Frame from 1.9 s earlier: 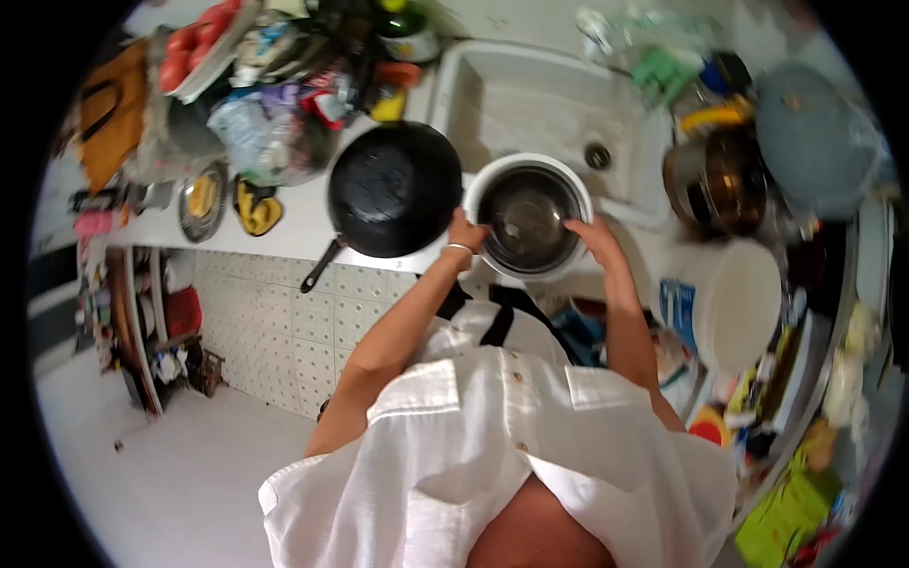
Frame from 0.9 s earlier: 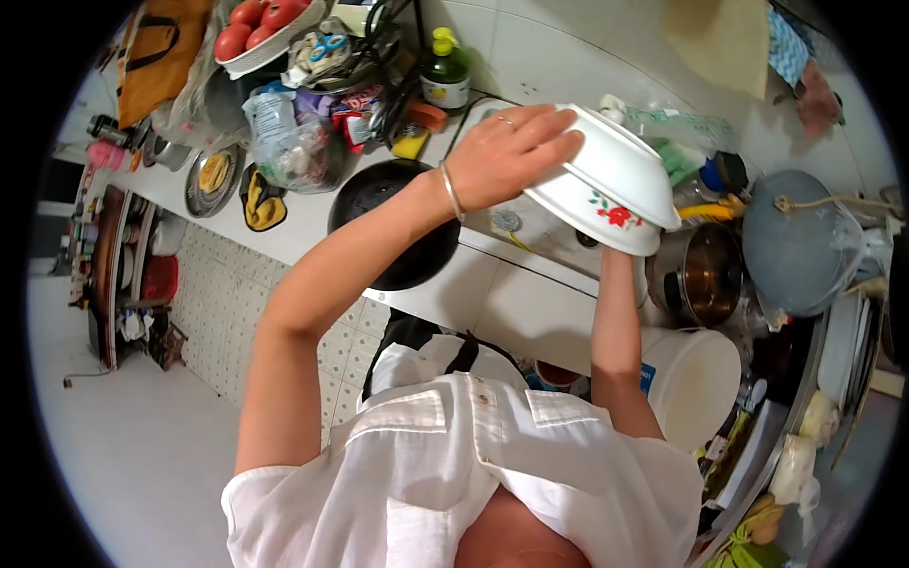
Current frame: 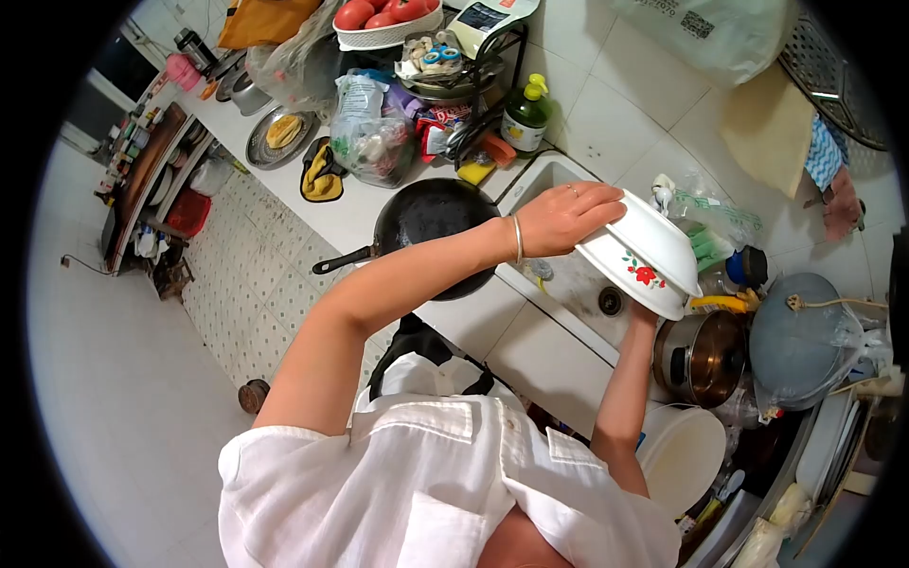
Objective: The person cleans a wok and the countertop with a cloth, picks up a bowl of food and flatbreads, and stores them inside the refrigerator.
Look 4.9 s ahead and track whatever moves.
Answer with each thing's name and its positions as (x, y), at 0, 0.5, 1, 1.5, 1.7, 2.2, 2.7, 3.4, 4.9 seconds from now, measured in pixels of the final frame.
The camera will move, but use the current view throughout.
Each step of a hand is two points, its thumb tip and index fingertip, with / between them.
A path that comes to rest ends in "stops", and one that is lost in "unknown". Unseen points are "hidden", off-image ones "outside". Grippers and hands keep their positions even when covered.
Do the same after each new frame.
stack of white enamel and steel bowls: (639, 253) (631, 251) (525, 327) (522, 324) (516, 319) (525, 322) (530, 322) (595, 352) (498, 369)
beige plastic colander stack: (440, 85) (440, 85) (440, 85) (440, 85) (440, 85) (440, 79) (401, 104) (511, 318) (521, 319)
left hand: (594, 225)/(620, 208) (577, 236)/(602, 209) (488, 326)/(482, 304) (492, 327)/(477, 300) (473, 302)/(467, 283) (432, 94)/(425, 96) (369, 117)/(358, 116) (467, 309)/(471, 286) (476, 303)/(475, 277)
right hand: (669, 267)/(666, 248) (667, 269)/(669, 257) (555, 341)/(559, 341) (551, 339)/(564, 323) (555, 335)/(567, 323) (555, 348)/(555, 347) (556, 349)/(557, 344) (601, 386)/(599, 381) (556, 344)/(566, 343)

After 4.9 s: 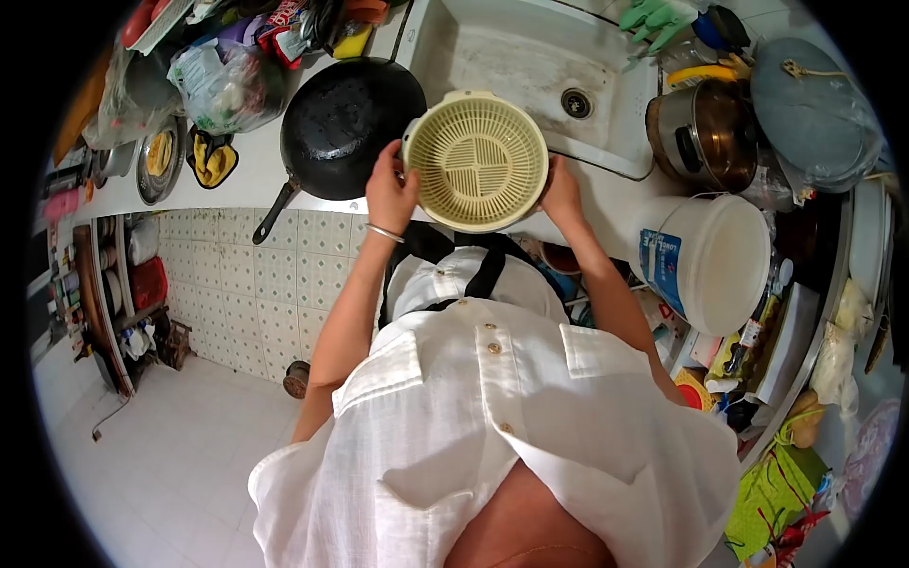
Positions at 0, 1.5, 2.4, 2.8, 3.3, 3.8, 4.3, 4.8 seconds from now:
stack of white enamel and steel bowls: (480, 227) (230, 113) (240, 47) (258, 22) (243, 21) (235, 19) stops
beige plastic colander stack: (476, 160) (217, 63) (241, 15) (258, 1) (242, 4) (227, 9) stops
black wok: (351, 129) (351, 129) (351, 129) (351, 129) (351, 129) (354, 128) (367, 134) (314, 138)
left hand: (415, 170)/(399, 143) (153, 103)/(190, 88) (190, 30)/(208, 27) (207, 10)/(215, 4) (207, 13)/(210, 9) (260, 191)/(254, 173) (295, 223)/(299, 203) (252, 298)/(244, 301)
right hand: (533, 171)/(544, 165) (246, 33)/(252, 45) outside (304, 4)/outside outside (308, 36)/(321, 17) (496, 157)/(505, 141) (333, 159)/(333, 140)

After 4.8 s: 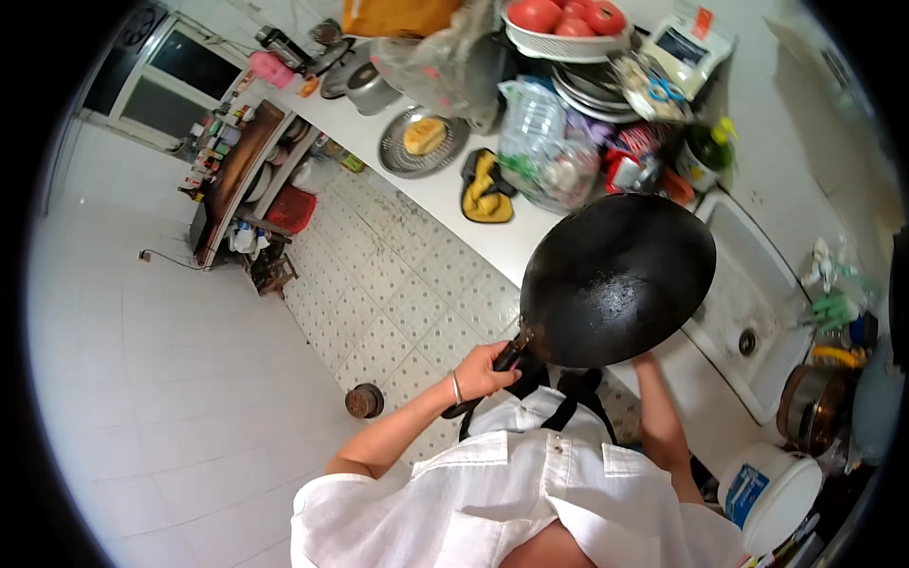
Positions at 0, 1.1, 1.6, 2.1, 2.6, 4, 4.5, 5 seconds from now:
black wok: (618, 280) (599, 239) (687, 302) (694, 283) (669, 292) (686, 262) (691, 288) (712, 270)
yellow and gray cloth: (486, 187) (647, 299) (772, 361) (727, 349) (763, 318) (734, 415) stops
left hand: (520, 375)/(508, 371) (544, 331)/(538, 316) (624, 385)/(617, 374) (641, 368)/(638, 355) (605, 363)/(608, 350) (663, 403)/(650, 388) (674, 422)/(662, 412) (704, 408)/(697, 397)
right hand: (615, 304)/(621, 287) (623, 347)/(639, 309) (783, 348)/(780, 331) (689, 382)/(698, 351) (750, 293)/(740, 261) (887, 344)/(892, 328) unknown

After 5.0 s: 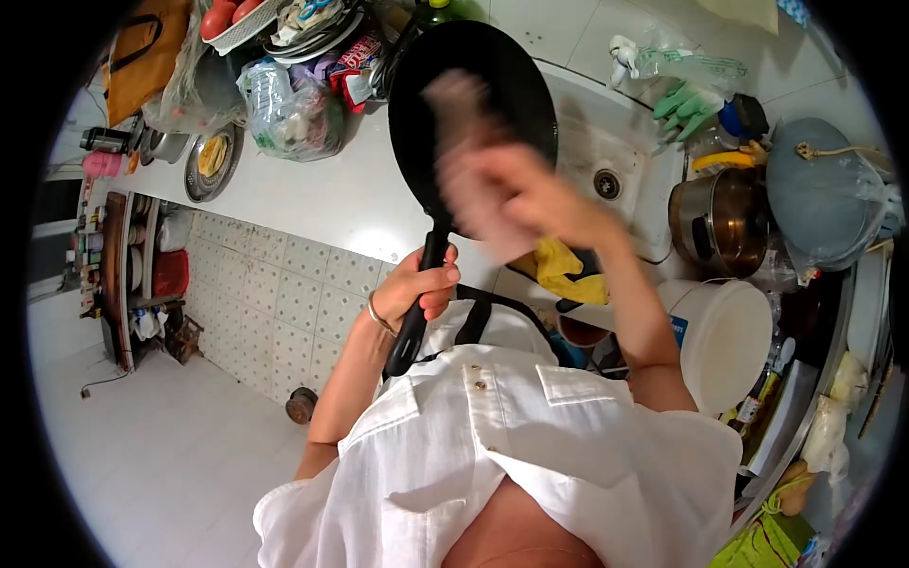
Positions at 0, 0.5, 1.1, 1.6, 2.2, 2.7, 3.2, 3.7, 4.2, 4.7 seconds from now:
black wok: (473, 125) (455, 159) (446, 188) (454, 188) (438, 185) (370, 185) (383, 187) (384, 190) (169, 294) (114, 369)
pink and green rag: (472, 163) (512, 119) (492, 182) (449, 97) (404, 161) (700, 181) hidden hidden hidden hidden
left hand: (459, 275)/(449, 265) (418, 307)/(422, 290) (408, 321)/(413, 306) (410, 334)/(412, 318) (405, 338)/(405, 318) (351, 352)/(349, 330) (346, 338)/(348, 327) (338, 340)/(339, 327) (209, 385)/(213, 377) (146, 368)/(149, 362)
right hand: (511, 207)/(482, 161) (512, 165)/(508, 144) (490, 231)/(479, 190) (438, 128)/(435, 93) (419, 196)/(396, 173) (730, 185)/(722, 159) unknown

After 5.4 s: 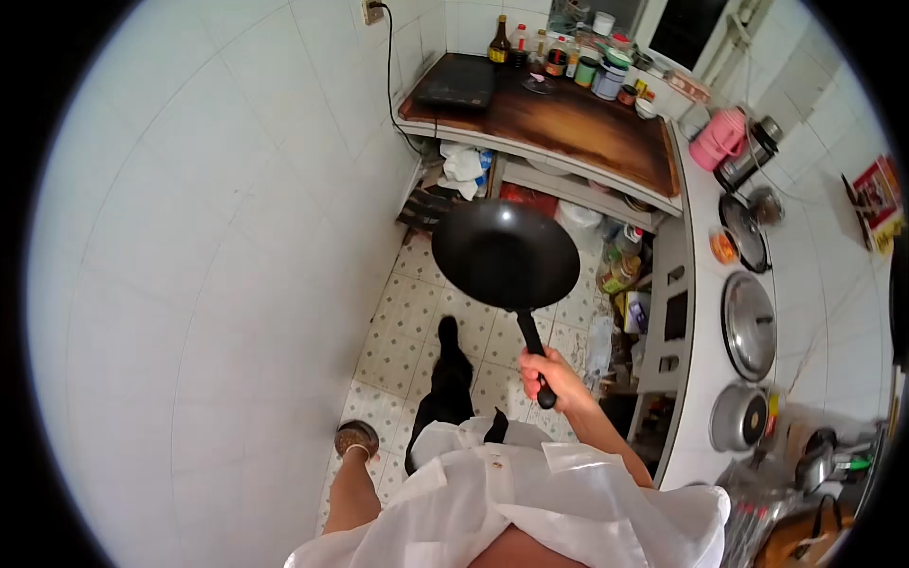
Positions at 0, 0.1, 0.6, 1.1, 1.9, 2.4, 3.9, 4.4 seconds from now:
black wok: (506, 256) (494, 192) (476, 61) (472, 61) (466, 71) stops
small glass lid with pink knob: (537, 82) (537, 82) (537, 82) (537, 82) (539, 81) (658, 138) hidden hidden
left hand: (375, 429)/(379, 444) (382, 405)/(388, 425) (410, 178)/(411, 178) (434, 194)/(434, 197) (443, 159)/(443, 164) (518, 142)/(518, 144) (605, 346)/(601, 343) outside
right hand: (524, 357)/(530, 361) (510, 281)/(516, 286) (470, 95)/(475, 98) (469, 81)/(473, 83) (535, 83)/(534, 78) (655, 134)/(659, 132) (482, 445)/(482, 448) outside

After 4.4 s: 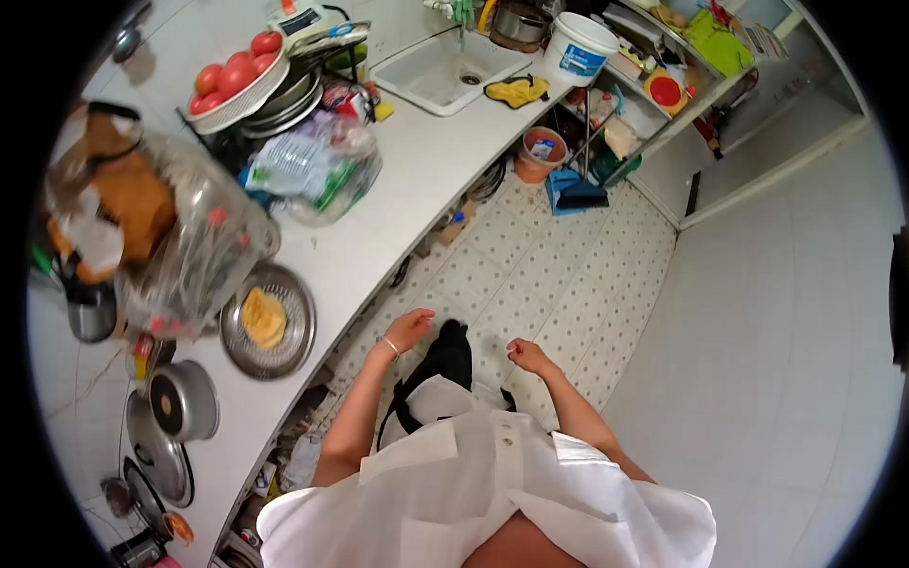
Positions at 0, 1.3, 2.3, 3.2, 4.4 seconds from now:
yellow and gray cloth: (517, 91) (509, 74) (408, 177) (428, 171) (441, 115)
left hand: (429, 324)/(430, 316) (507, 95)/(499, 98) (436, 201)/(417, 203) (451, 189)/(421, 188) (483, 126)/(455, 121)
right hand: (510, 355)/(509, 349) (519, 43)/(513, 37) (410, 144)/(396, 144) (437, 170)/(419, 160) (438, 122)/(413, 110)

